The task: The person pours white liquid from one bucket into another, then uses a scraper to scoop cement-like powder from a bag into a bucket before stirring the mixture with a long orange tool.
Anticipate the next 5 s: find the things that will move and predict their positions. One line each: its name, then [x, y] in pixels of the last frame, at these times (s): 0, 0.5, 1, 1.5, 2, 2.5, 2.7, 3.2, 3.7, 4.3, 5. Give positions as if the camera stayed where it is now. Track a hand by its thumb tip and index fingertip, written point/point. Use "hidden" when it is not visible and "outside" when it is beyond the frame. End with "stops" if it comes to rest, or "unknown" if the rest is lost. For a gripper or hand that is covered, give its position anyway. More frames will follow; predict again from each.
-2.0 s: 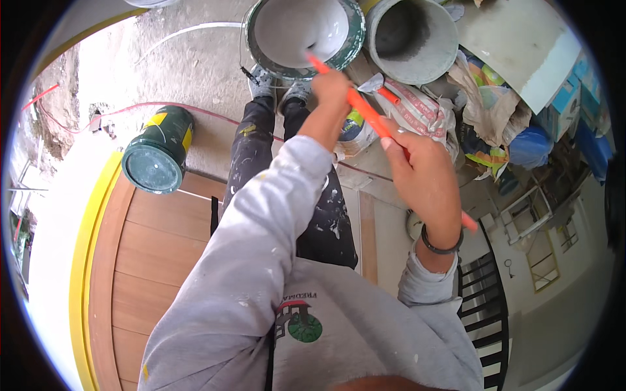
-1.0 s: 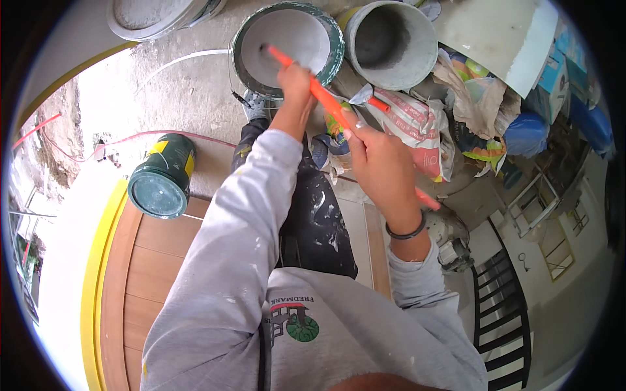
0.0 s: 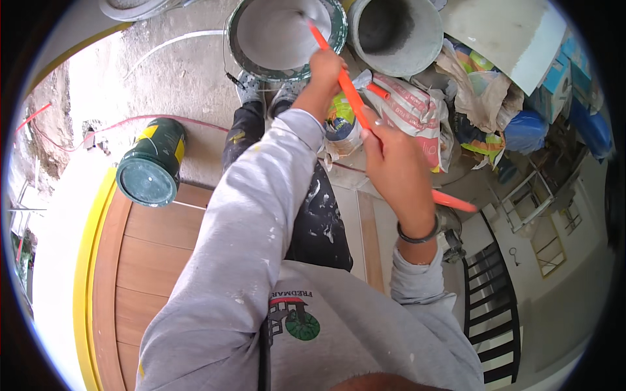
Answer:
long bent orange stirring pipe: [358, 108] [369, 112] [361, 108] [361, 116] [398, 131] [333, 119] [369, 131] [374, 110] [372, 97] [328, 130] [345, 91]
left hand: [323, 56]/[328, 58] [329, 63]/[330, 62] [322, 65]/[327, 66] [321, 68]/[323, 69] [363, 81]/[368, 87] [292, 51]/[296, 55] [322, 61]/[327, 66] [324, 50]/[326, 53] [321, 41]/[320, 40] [299, 59]/[298, 60] [295, 35]/[299, 41]
right hand: [369, 134]/[366, 119] [379, 134]/[377, 119] [378, 129]/[378, 118] [397, 156]/[393, 131] [452, 235]/[458, 204] [365, 161]/[365, 138] [392, 172]/[396, 149] [397, 151]/[398, 126] [392, 147]/[392, 123] [377, 162]/[374, 142] [383, 137]/[378, 111]

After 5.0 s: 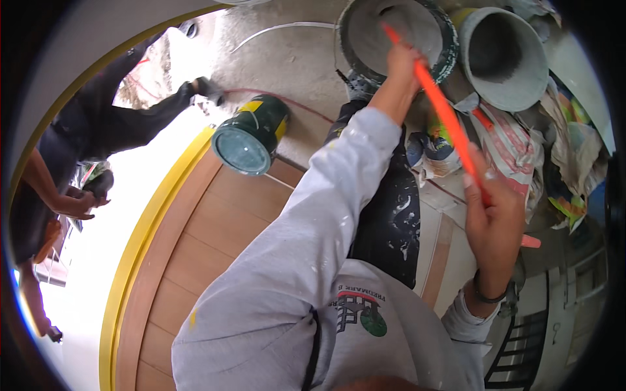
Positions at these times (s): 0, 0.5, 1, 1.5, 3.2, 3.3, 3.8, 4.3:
long bent orange stirring pipe: [448, 119] [421, 144] [440, 151] [463, 144] [361, 137] [392, 124] [402, 110] [404, 112]
left hand: [405, 46]/[409, 53] [404, 67]/[405, 69] [418, 72]/[417, 75] [424, 64]/[427, 67] [377, 69]/[379, 75] [396, 68]/[393, 71] [405, 51]/[403, 56] [410, 54]/[408, 57]
right hand: [471, 182]/[473, 154] [450, 197]/[450, 172] [462, 198]/[465, 169] [475, 180]/[472, 146] [386, 189]/[386, 192] [405, 190]/[403, 193] [423, 176]/[431, 165] [422, 175]/[430, 162]

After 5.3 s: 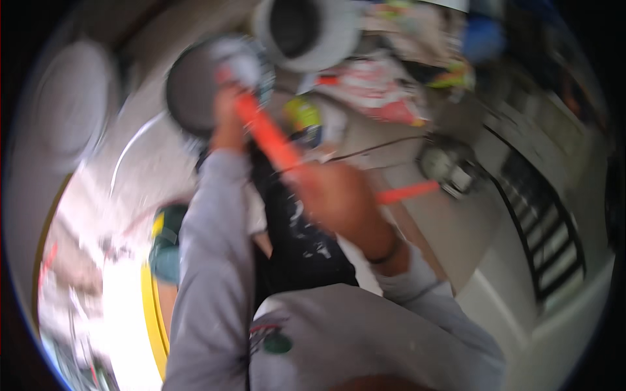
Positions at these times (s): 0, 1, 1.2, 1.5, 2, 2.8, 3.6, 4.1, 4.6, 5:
long bent orange stirring pipe: [278, 149] [206, 176] [189, 203] [205, 130] [247, 173] [224, 172] [167, 132] [168, 137] [289, 122] [280, 144]
left hand: [230, 90]/[235, 91] [246, 209]/[238, 203] [210, 184]/[184, 189] [201, 157]/[186, 152] [234, 135]/[229, 138] [238, 124]/[231, 132] [252, 81]/[246, 75] [283, 87]/[273, 79] [298, 102]/[292, 95] [293, 123]/[284, 114]
right hand: [297, 185]/[304, 190] [210, 183]/[193, 174] [193, 203]/[180, 203] [245, 242]/[222, 244] [213, 212]/[234, 202] [198, 217]/[187, 221] [165, 190]/[187, 171] [172, 145]/[171, 131] [297, 119]/[309, 131] [292, 142]/[297, 156]

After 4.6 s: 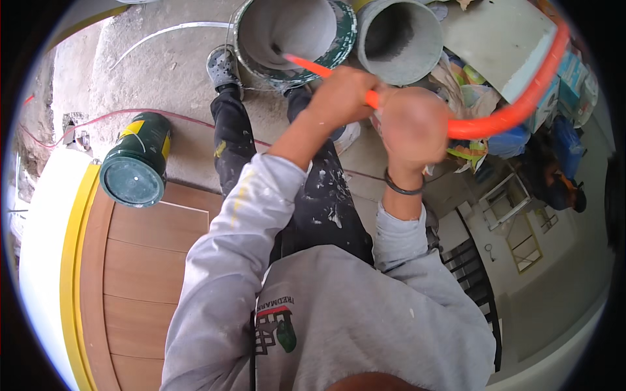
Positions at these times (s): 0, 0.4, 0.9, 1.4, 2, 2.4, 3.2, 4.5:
long bent orange stirring pipe: [381, 103] [363, 115] [404, 103] [400, 91] [407, 143] [431, 158] [318, 160] [306, 150]
left hand: [384, 93]/[380, 84] [370, 106]/[366, 94] [384, 102]/[386, 92] [380, 93]/[379, 84] [364, 100]/[363, 98] [405, 117]/[410, 123] [309, 77]/[310, 79] [297, 65]/[296, 68]
right hand: [426, 106]/[417, 121] [408, 120]/[396, 133] [446, 118]/[432, 133] [434, 116]/[423, 117] [478, 203]/[464, 214] [482, 226]/[470, 228] [351, 195]/[352, 172] [346, 183]/[349, 158]

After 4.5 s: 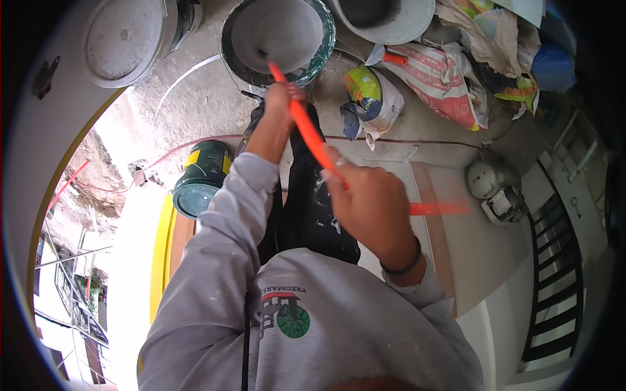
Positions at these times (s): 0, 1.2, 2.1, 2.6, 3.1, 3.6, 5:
long bent orange stirring pipe: [315, 143] [315, 134] [283, 144] [312, 130] [284, 141] [310, 157] [351, 164]
left hand: [292, 66]/[292, 69] [287, 67]/[288, 68] [258, 69]/[266, 72] [223, 94]/[226, 98] [157, 145]/[161, 148] [167, 126]/[173, 125] [131, 143]/[139, 142]
right hand: [332, 169]/[335, 143] [331, 154]/[334, 132] [306, 175]/[303, 152] [291, 138]/[295, 133] [263, 148]/[269, 141] [291, 162]/[295, 157] [339, 155]/[342, 157]

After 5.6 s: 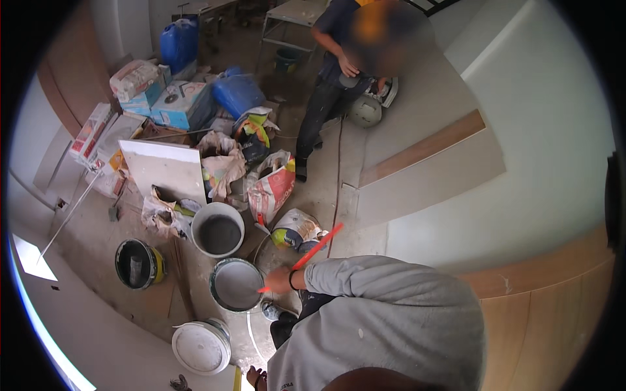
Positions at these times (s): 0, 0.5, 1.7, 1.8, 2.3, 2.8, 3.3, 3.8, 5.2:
long bent orange stirring pipe: [280, 281] [279, 287] [277, 274] [265, 263] [267, 262] [259, 259] [249, 261] stops
left hand: [248, 363]/[252, 364] [246, 370]/[249, 370] [248, 375]/[253, 375] [248, 374]/[252, 374] [250, 374]/[254, 373] [250, 374]/[256, 373] [264, 386]/[268, 385] [273, 382]/[274, 380] [266, 372]/[268, 372]
right hand: [271, 288]/[273, 287] [273, 297]/[275, 294] [268, 287]/[270, 284] [258, 276]/[260, 273] [259, 276]/[260, 271] [253, 274]/[255, 271] [250, 270]/[255, 266] [249, 268]/[253, 263] [246, 265]/[252, 258]

